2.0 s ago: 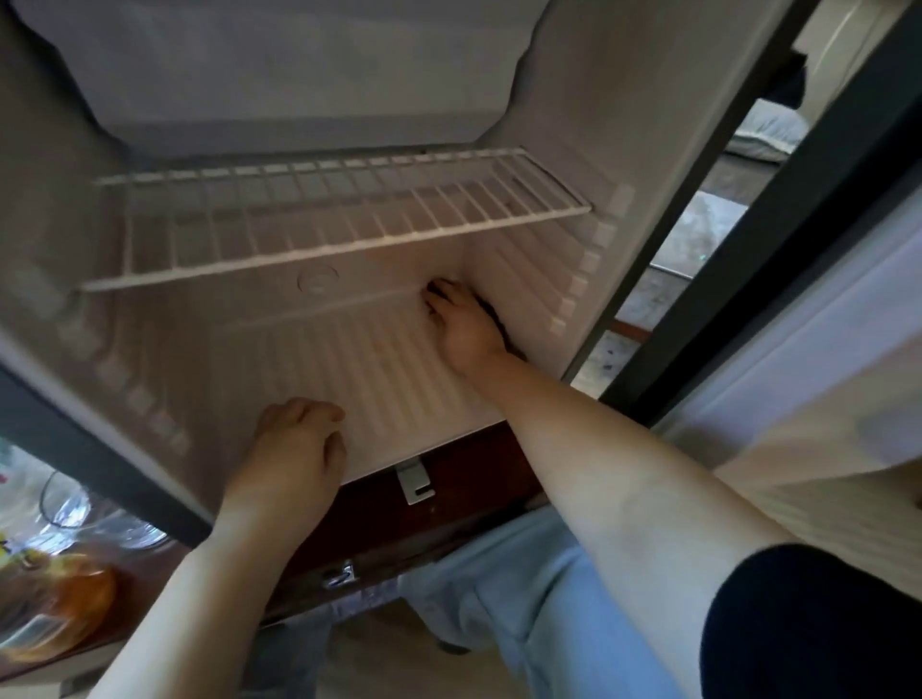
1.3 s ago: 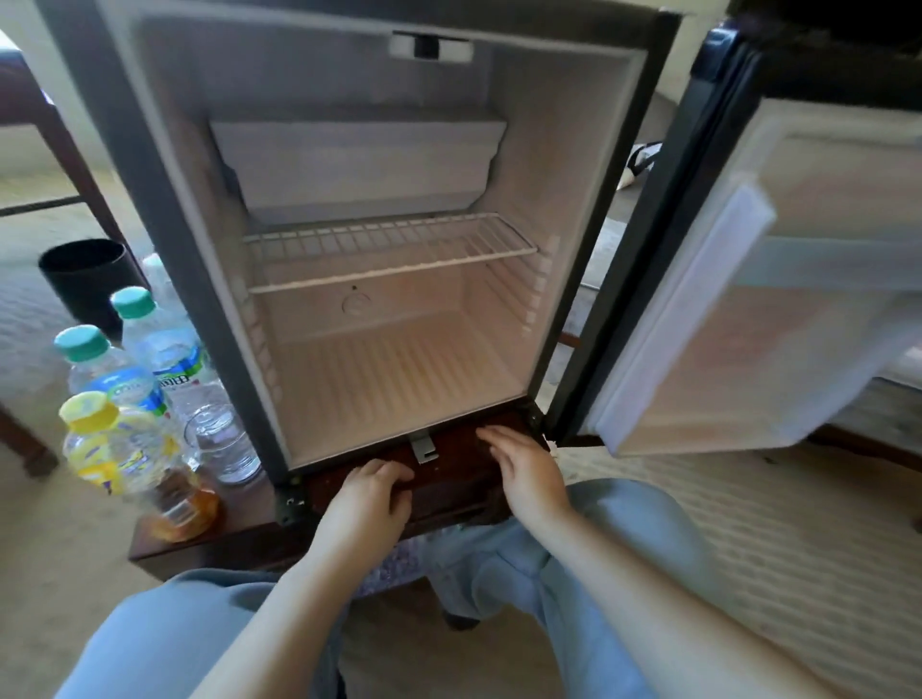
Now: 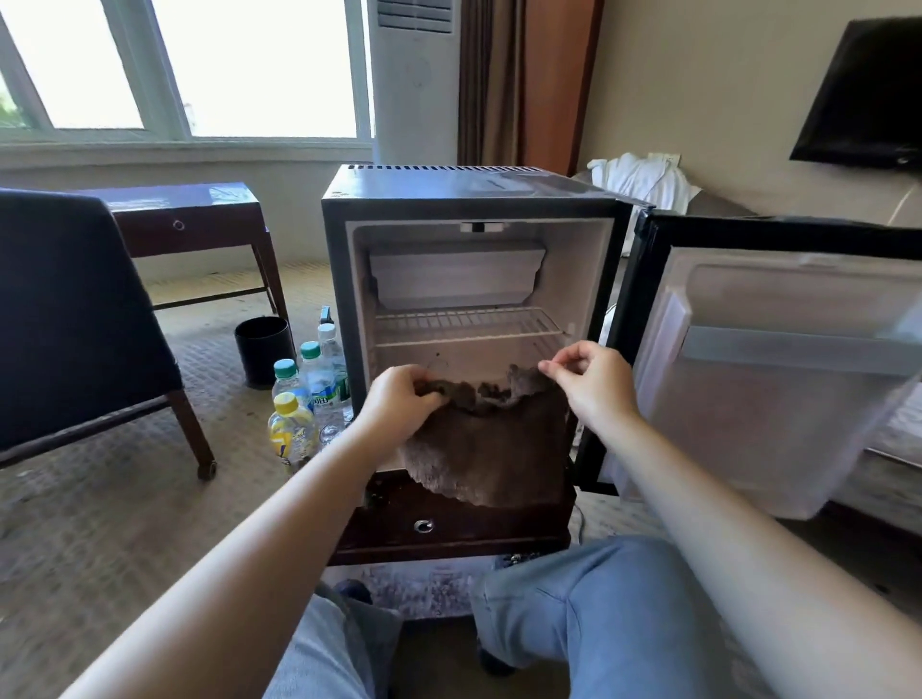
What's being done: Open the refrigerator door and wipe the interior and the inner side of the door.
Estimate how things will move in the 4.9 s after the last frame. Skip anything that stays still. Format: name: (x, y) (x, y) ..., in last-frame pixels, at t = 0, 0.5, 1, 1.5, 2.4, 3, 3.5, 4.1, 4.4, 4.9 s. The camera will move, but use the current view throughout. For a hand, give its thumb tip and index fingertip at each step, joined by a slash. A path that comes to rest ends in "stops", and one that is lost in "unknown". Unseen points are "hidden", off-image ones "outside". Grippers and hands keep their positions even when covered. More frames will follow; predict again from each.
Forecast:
brown cloth: (487, 440) (438, 418) (469, 462) (460, 436) (463, 434) (462, 420) (471, 434) (479, 421) (471, 407) (505, 288)
left hand: (443, 392)/(436, 391) (463, 354)/(467, 353) (399, 452)/(383, 439) (378, 389)/(381, 378) (380, 402)/(383, 386) (378, 377)/(362, 384) (398, 365)/(391, 373) (390, 378)/(391, 381) (389, 375)/(391, 380) (516, 287)/(499, 304)
right hand: (536, 363)/(550, 367) (482, 386)/(471, 369) (541, 376)/(535, 379) (552, 380)/(547, 377) (565, 377)/(546, 373) (544, 401)/(544, 399) (559, 364)/(570, 338) (565, 424)/(576, 411) (551, 391)/(563, 394) (534, 264)/(508, 274)

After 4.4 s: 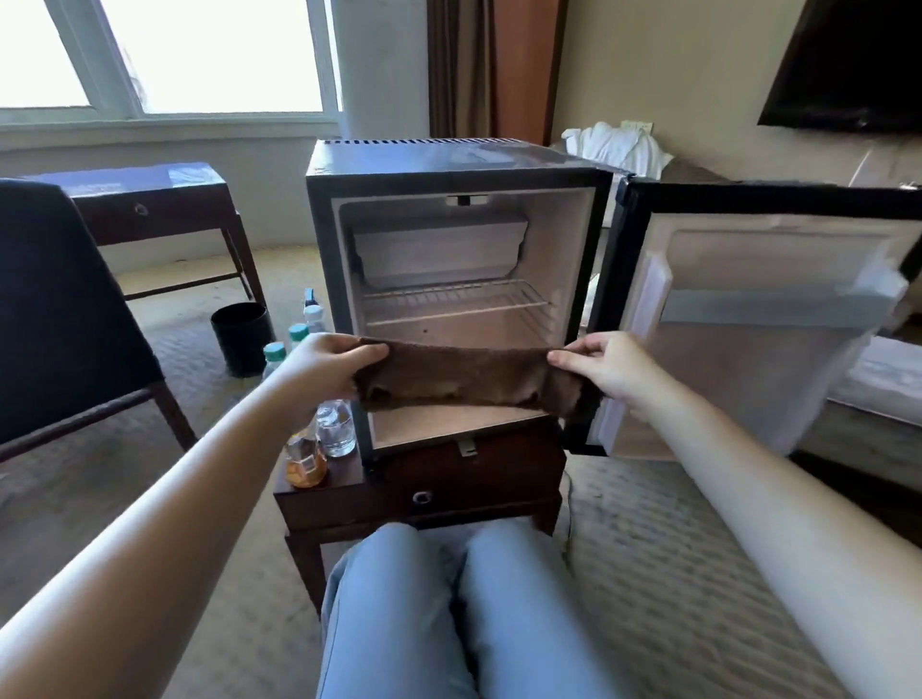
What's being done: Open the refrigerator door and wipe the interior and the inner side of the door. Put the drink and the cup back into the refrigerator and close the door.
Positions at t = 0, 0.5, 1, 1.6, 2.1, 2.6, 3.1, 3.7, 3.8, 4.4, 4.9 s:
brown cloth: (468, 378) (495, 260) (661, 106) outside outside (843, 341) (847, 344) hidden hidden hidden hidden
left hand: (387, 351)/(389, 355) (506, 259)/(490, 276) (655, 72)/(654, 94) outside outside (820, 331)/(812, 336) (825, 328)/(807, 334) (842, 148)/(823, 157) (837, 121)/(815, 130) (781, 121)/(740, 136) (465, 271)/(448, 271)
right hand: (543, 358)/(554, 361) (522, 236)/(497, 247) (708, 108)/(697, 107) outside outside (868, 348)/(869, 346) (871, 347)/(862, 352) (849, 175)/(840, 171) (838, 146)/(830, 142) (785, 144)/(774, 147) (528, 279)/(518, 283)

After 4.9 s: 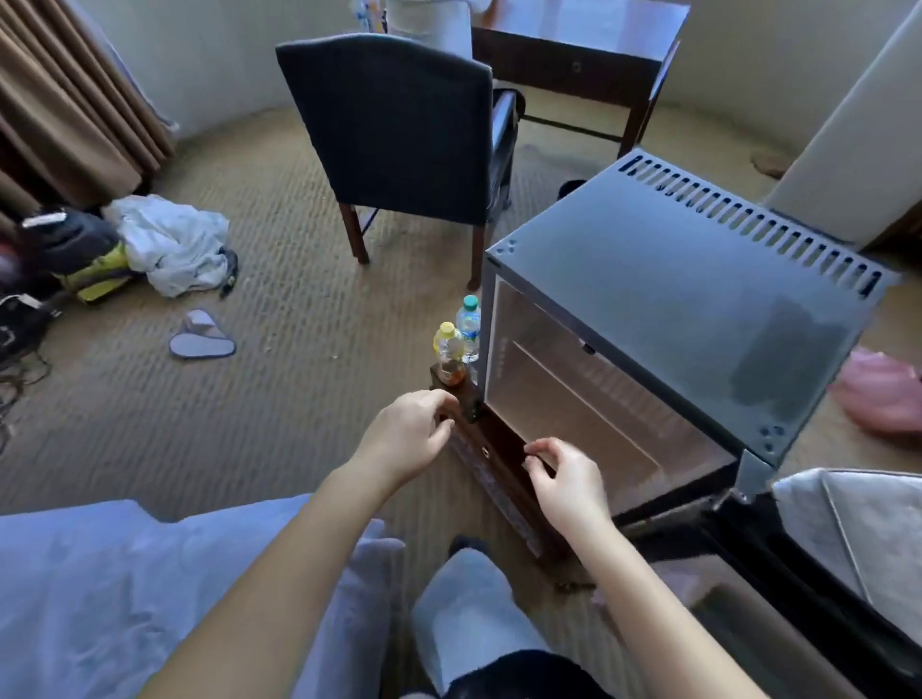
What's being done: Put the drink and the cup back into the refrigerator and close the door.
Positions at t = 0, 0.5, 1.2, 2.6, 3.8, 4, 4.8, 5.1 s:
yellow-capped iced tea bottle: (449, 355) (449, 355) (415, 361) (596, 466) (578, 431) (578, 431) (623, 437) (627, 439)
left hand: (448, 421)/(454, 407) (440, 328)/(440, 308) (424, 342)/(426, 327) (512, 432)/(528, 420) (447, 367)/(454, 364) (442, 330)/(441, 318) (478, 322)/(480, 305) (467, 333)/(467, 314)
right hand: (530, 456)/(523, 450) (508, 382)/(504, 378) (421, 462)/(421, 452) (589, 461)/(608, 466) (526, 419)/(544, 416) (519, 413)/(533, 412) (599, 432)/(639, 449) (577, 442)/(613, 463)

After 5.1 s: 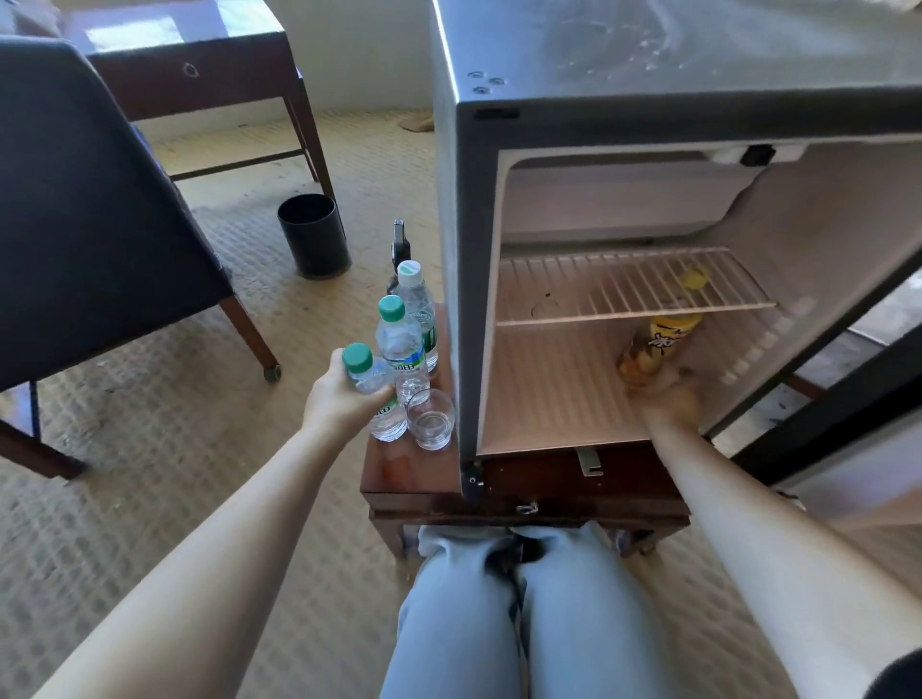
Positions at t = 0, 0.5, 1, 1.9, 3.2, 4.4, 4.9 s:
green-capped water bottle with blue label: (375, 392) (427, 494) (630, 443) (599, 340) (606, 337) stops
green-capped water bottle with blue label: (403, 350) (403, 350) (403, 350) (403, 350) (373, 397) (555, 342) (550, 341)
left hand: (394, 386)/(365, 365) (442, 466)/(413, 411) (520, 460)/(540, 447) (453, 463)/(466, 455) (384, 324)/(363, 294) (426, 435)/(425, 437) (431, 428)/(430, 431)
right hand: (627, 386)/(670, 371) (470, 544)/(484, 454) (591, 455)/(628, 438) (564, 355)/(606, 331) (544, 449)/(553, 410) (532, 354)/(561, 333) (524, 379)/(573, 346)

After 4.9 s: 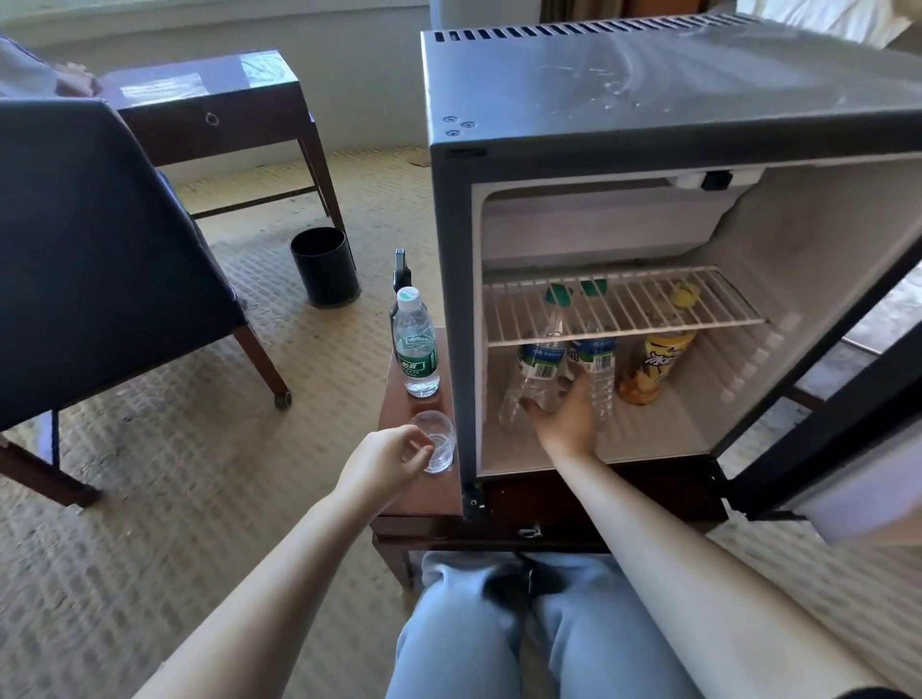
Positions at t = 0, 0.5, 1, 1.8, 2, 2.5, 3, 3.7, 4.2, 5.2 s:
green-capped water bottle with blue label: (539, 360) (560, 354) stops
white-capped water bottle with green label: (415, 344) (418, 344) (389, 357) (612, 476) (551, 431) (523, 431) (509, 384) (509, 374) (512, 382) (512, 382)
clear glass cup: (432, 441) (432, 441) (432, 441) (432, 441) (432, 441) (432, 441) (432, 441) (432, 441) (432, 441) (412, 476)
left hand: (429, 449)/(428, 452) (419, 323)/(395, 283) (371, 322)/(353, 312) (529, 451)/(520, 435) (465, 508)/(456, 494) (439, 462)/(438, 457) (420, 479)/(418, 473) (416, 494)/(418, 491) (416, 389)/(418, 384) (428, 493)/(420, 432)
right hand: (521, 399)/(569, 366) (544, 402)/(563, 379) (558, 434)/(566, 408) (581, 499)/(615, 453) (520, 448)/(554, 412) (496, 443)/(539, 419) (485, 388)/(522, 367) (485, 392)/(526, 360) (543, 428)/(564, 385) (498, 503)/(506, 443)

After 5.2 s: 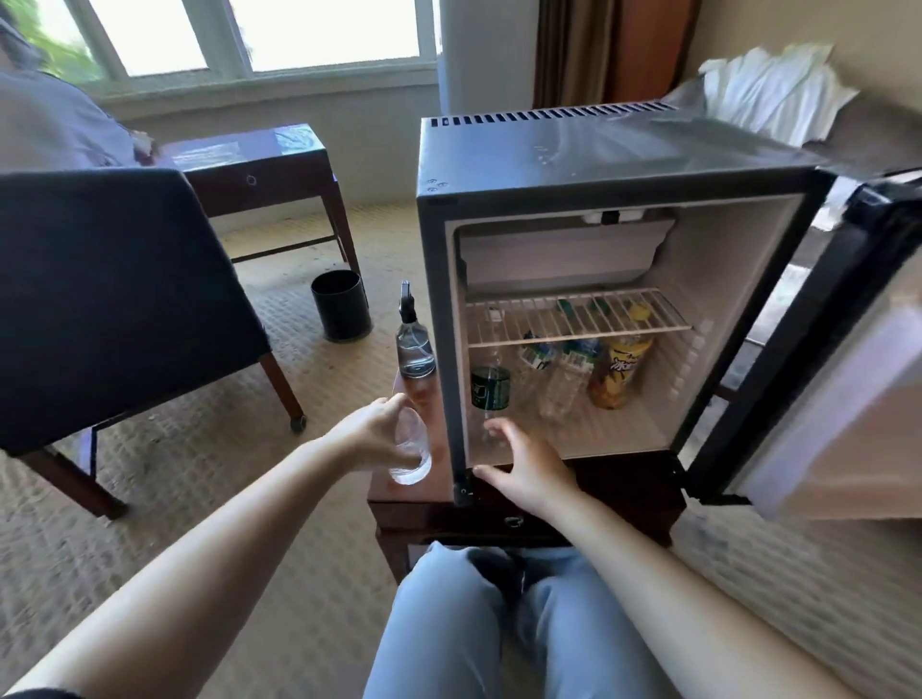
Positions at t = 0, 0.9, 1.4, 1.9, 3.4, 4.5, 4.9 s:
clear glass cup: (408, 447) (495, 292) (494, 299) (494, 299) (494, 299) hidden hidden
mini fridge door: (836, 375) (836, 375) (836, 375) (836, 375) outside (605, 379) (601, 398)
left hand: (419, 458)/(415, 414) (450, 418)/(448, 406) (525, 413)/(537, 404) (727, 458)/(723, 447) outside/(803, 593) (409, 357)/(396, 283) (450, 310)/(417, 229)
right hand: (474, 466)/(482, 421) (473, 317)/(509, 293) (586, 343)/(600, 316) outside outside (421, 292)/(423, 200) (532, 291)/(554, 189)

